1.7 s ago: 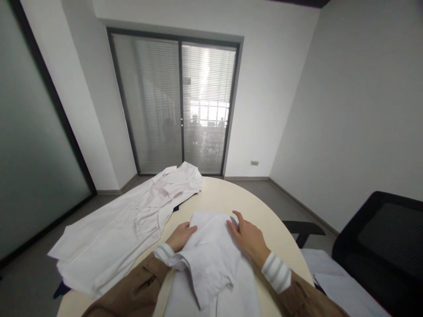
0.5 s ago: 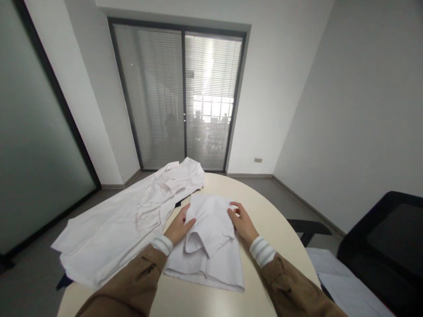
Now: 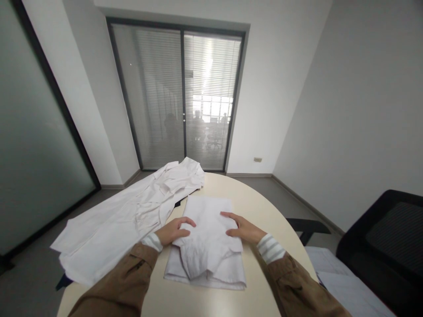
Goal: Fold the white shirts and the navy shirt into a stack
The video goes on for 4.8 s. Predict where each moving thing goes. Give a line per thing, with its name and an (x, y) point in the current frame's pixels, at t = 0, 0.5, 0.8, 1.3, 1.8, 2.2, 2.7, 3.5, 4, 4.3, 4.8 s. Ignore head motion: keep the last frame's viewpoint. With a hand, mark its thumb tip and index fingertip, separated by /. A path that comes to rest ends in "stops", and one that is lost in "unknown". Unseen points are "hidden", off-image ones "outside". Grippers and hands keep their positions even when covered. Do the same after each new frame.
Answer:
white shirt: (207, 240) (208, 240) (208, 240) (207, 243) (209, 247) (210, 249) (211, 250) (210, 249) (214, 241) (216, 239) (216, 231)
left hand: (190, 231)/(193, 226) (191, 235)/(191, 232) (190, 225)/(187, 218) (189, 224)/(185, 211) (180, 208)/(182, 202) (188, 206)/(189, 203) (190, 203)/(191, 201) (192, 202)/(192, 199) (196, 205)/(196, 198) (210, 241)/(213, 224) (204, 244)/(208, 229)
right hand: (227, 233)/(220, 214) (229, 241)/(218, 224) (227, 226)/(220, 219) (227, 218)/(226, 208) (232, 211)/(229, 203) (230, 207)/(228, 203) (233, 207)/(232, 206) (231, 203)/(229, 200) (233, 201)/(234, 197) (231, 208)/(229, 206) (227, 216)/(225, 208)

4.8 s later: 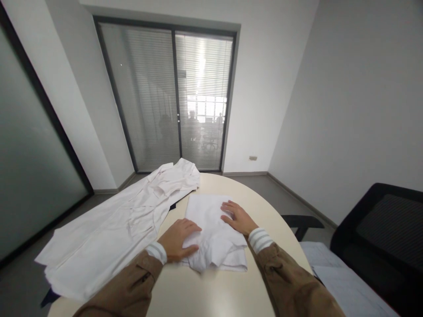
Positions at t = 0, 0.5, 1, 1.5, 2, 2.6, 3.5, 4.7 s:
white shirt: (211, 232) (207, 225) (208, 224) (208, 223) (207, 223) (208, 223) (210, 227) (209, 223)
left hand: (199, 247)/(203, 232) (186, 239)/(199, 227) (184, 222)/(186, 215) (190, 220)/(190, 211) (191, 222)/(186, 206) (188, 219)/(185, 207) (192, 236)/(193, 222) (186, 225)/(190, 220)
right hand: (223, 217)/(220, 208) (218, 245)/(213, 223) (225, 231)/(218, 222) (227, 225)/(219, 214) (226, 232)/(217, 222) (224, 232)/(221, 232) (228, 225)/(227, 217) (233, 222)/(229, 219)

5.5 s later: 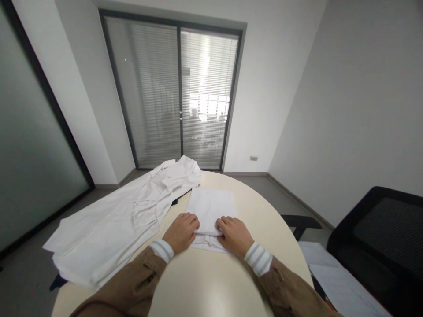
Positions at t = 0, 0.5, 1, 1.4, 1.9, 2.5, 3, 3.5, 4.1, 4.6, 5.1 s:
white shirt: (210, 217) (209, 222) (209, 226) (209, 231) (209, 237) (207, 245) (209, 245) (211, 244) (212, 235) (210, 232) (211, 230)
left hand: (193, 232)/(197, 231) (197, 243)/(199, 237) (203, 257)/(205, 250) (199, 245)/(206, 226) (200, 256)/(207, 234) (198, 215)/(199, 205) (193, 214)/(190, 204) (190, 207)/(184, 197) (193, 215)/(190, 204) (192, 211)/(190, 201) (190, 213)/(191, 208)
right hand: (221, 236)/(219, 230) (217, 244)/(212, 238) (217, 239)/(214, 242) (214, 243)/(210, 221) (203, 218)/(204, 204) (208, 214)/(210, 204) (215, 211)/(221, 202) (227, 204)/(227, 194) (226, 209)/(226, 200) (228, 220)/(224, 205) (229, 216)/(225, 206)

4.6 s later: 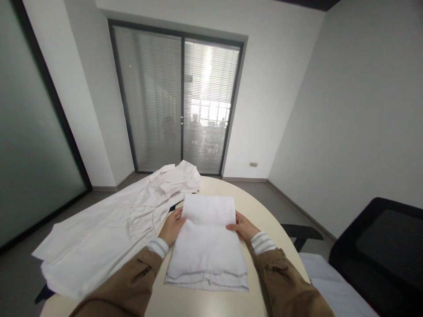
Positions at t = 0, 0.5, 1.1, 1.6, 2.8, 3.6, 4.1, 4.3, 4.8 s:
white shirt: (208, 241) (209, 239) (207, 232) (207, 232) (211, 234) (206, 234) stops
left hand: (190, 219)/(188, 208) (188, 221)/(189, 215) (183, 210)/(185, 211) (184, 215)/(185, 211) (203, 251)/(214, 238) (201, 237)/(197, 220) (201, 237)/(197, 218) stops
right hand: (227, 229)/(222, 212) (228, 224)/(224, 214) (226, 222)/(223, 212) (227, 222)/(224, 214) (228, 213)/(221, 206) (209, 227)/(213, 216) (203, 238)/(203, 223) (202, 239)/(203, 222) (203, 246)/(200, 225)

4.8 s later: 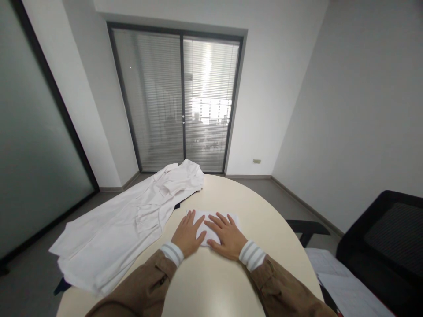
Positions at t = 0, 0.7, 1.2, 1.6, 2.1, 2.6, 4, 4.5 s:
white shirt: (211, 230) (240, 206) (249, 195) stops
white collared shirt: (129, 225) (129, 225) (129, 225) (129, 225) (129, 225) (132, 223) (155, 227) (154, 227)
left hand: (203, 232)/(203, 216) (201, 233)/(203, 222) (201, 232)/(203, 221) (197, 225)/(198, 214) (174, 210)/(179, 200) (183, 216)/(193, 207) (202, 237)/(205, 230) (184, 214)/(181, 195)
right hand: (208, 241)/(205, 222) (230, 207)/(236, 200) (239, 194)/(244, 191) (238, 195)/(239, 190) (229, 213)/(227, 209) (227, 214)/(223, 205) (207, 220)/(206, 206) (208, 220)/(204, 212)

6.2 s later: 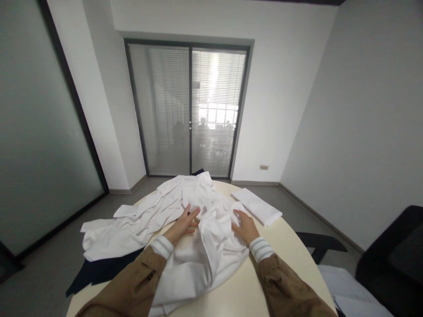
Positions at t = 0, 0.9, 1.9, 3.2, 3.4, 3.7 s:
white collared shirt: (205, 247) (206, 245) (203, 246) (210, 264) (210, 263) (207, 251)
left hand: (199, 209)/(191, 205) (187, 208)/(186, 207) (181, 211)/(181, 202) unknown
right hand: (232, 222)/(234, 210) (242, 218)/(240, 207) (231, 227)/(230, 225) (249, 258)/(246, 249) (241, 224)/(243, 226) (234, 206)/(233, 199)

